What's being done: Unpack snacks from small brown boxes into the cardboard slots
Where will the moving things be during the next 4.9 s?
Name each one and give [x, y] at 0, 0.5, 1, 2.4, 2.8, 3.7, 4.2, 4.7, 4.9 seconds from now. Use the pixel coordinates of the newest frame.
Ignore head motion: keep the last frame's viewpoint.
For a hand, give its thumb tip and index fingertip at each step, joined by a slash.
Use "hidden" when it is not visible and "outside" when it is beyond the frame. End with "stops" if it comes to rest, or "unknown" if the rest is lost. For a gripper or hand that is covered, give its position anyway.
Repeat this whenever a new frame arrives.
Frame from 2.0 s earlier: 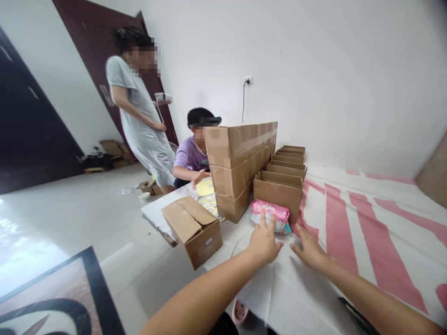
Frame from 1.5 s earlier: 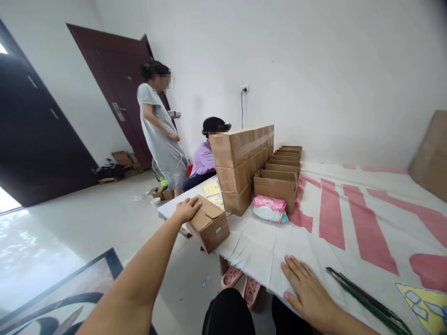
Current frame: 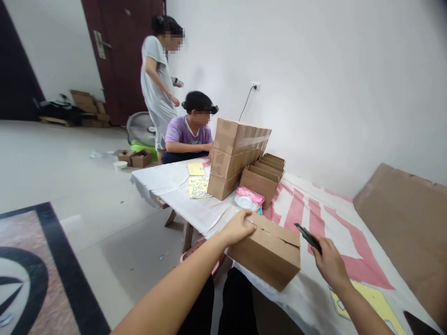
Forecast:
green utility knife: [311, 240] [270, 211] [271, 212] [315, 290] [311, 283] stops
right hand: [313, 246]/[309, 235] [268, 218]/[259, 212] [262, 219]/[258, 217] [305, 264]/[301, 262] [260, 224]/[251, 224] [335, 321]/[325, 317] outside/[322, 328] [357, 298]/[349, 284] [350, 289]/[345, 282]

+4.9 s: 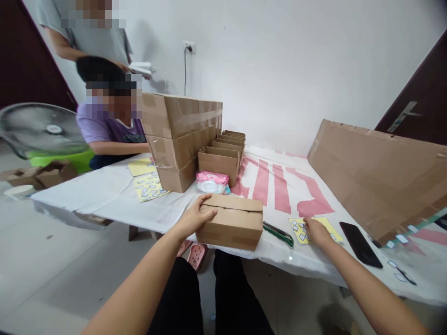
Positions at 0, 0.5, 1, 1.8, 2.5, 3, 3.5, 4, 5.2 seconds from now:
small white sticker: hidden hidden hidden hidden hidden [304, 251] [288, 265] [270, 280] hidden
left hand: [216, 209]/[211, 196] [216, 209]/[211, 196] [216, 208]/[212, 195] [217, 208]/[213, 195] [216, 208]/[212, 195] [281, 276]/[279, 273] [287, 284]/[282, 283] [272, 274]/[269, 278] [261, 281]/[256, 281]
right hand: [307, 225]/[304, 222] [300, 223]/[300, 223] [299, 217]/[298, 215] [309, 215]/[307, 215] [303, 219]/[302, 221] [293, 239]/[289, 237] [279, 258]/[274, 257] [275, 272]/[274, 260] [307, 234]/[303, 231]

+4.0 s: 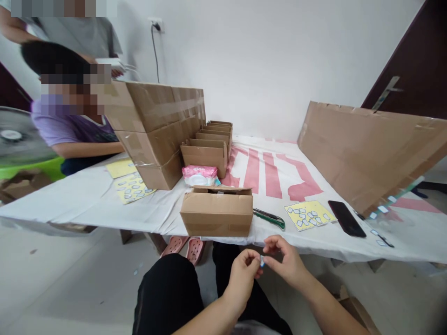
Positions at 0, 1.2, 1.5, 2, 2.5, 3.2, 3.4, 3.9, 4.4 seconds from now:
left hand: [263, 257]/[260, 260] [254, 264]/[249, 264] [251, 268]/[247, 270] [251, 272]/[247, 273] [248, 272]/[244, 274] [247, 275]/[244, 277] [245, 277]/[242, 278] stops
right hand: [265, 255]/[265, 243] [297, 216]/[293, 213] [296, 217]/[289, 213] [309, 216]/[302, 207] [319, 210]/[314, 204] [317, 217]/[312, 211] [317, 218]/[313, 215] [320, 220]/[315, 217] [313, 220]/[309, 218]

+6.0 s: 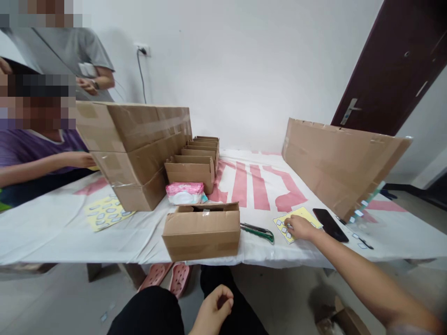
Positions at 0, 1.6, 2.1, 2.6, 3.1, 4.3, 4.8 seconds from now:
left hand: [235, 300]/[230, 303] [217, 312]/[213, 315] [207, 314]/[204, 319] [210, 317]/[205, 322] [164, 241]/[168, 232] [176, 240]/[179, 241] [181, 248]/[194, 231]
right hand: [290, 229]/[285, 226] [313, 225]/[309, 221] [308, 226]/[305, 224] [307, 229]/[301, 227] unknown

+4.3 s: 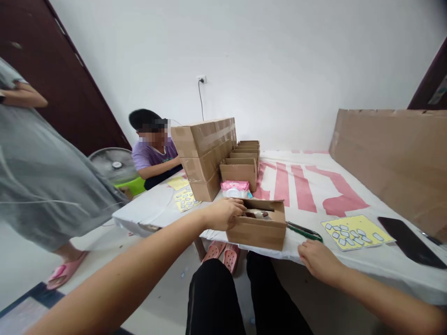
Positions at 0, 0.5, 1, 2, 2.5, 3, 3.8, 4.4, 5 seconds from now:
small brown cardboard box: [256, 224] [257, 220] [257, 220] [234, 202] [234, 201] [234, 201] [234, 201] [232, 193] [233, 188]
white and brown snack pouch: [257, 215] [257, 215] [249, 214] [259, 171] [243, 158] [241, 160] [267, 220] [253, 213] [254, 213]
left hand: [235, 222]/[238, 223] [237, 231]/[246, 219] [240, 227]/[242, 219] [229, 215]/[228, 199] [240, 161]/[238, 156] [238, 161]/[236, 158] [235, 240]/[237, 224] [231, 216]/[232, 212] [233, 207]/[233, 206]
right hand: [301, 254]/[302, 259] [292, 217]/[291, 220] [261, 218]/[260, 217] [276, 168]/[275, 169] [257, 158]/[262, 146] unknown

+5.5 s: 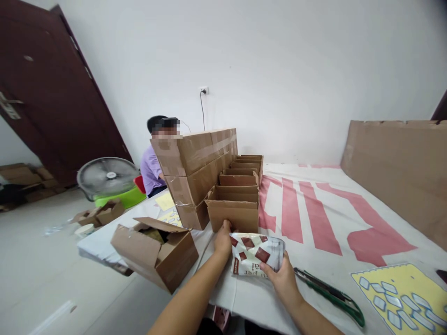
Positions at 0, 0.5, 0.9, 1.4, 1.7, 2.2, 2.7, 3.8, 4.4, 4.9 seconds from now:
small brown cardboard box: [233, 209] [235, 203] [235, 200] stops
small brown cardboard box: [156, 253] [156, 253] [156, 253] [156, 253] [156, 253] [156, 253] [151, 256] [95, 273] [262, 280] [260, 279]
green utility knife: [330, 295] [330, 295] [330, 295] [330, 295] [330, 295] [330, 295] [330, 295] [330, 295] [330, 295] [316, 274]
white and brown snack pouch: [257, 256] [257, 255] [256, 255] [238, 226] [235, 223] [228, 215] stops
left hand: [230, 226]/[232, 229] [238, 221]/[232, 215] [250, 228]/[249, 222] [232, 225]/[237, 210] [240, 229]/[251, 218] [236, 229]/[243, 213] [176, 237]/[181, 225] [109, 270]/[88, 248] [249, 297]/[261, 266] [220, 266]/[217, 249]
right hand: [263, 262]/[274, 247] [264, 262]/[274, 246] [265, 261]/[273, 247] [265, 263]/[271, 250] [265, 264]/[269, 252] [265, 264]/[269, 252] [264, 265]/[268, 253] [263, 266]/[266, 255] [301, 254]/[301, 244] [316, 270]/[311, 255]

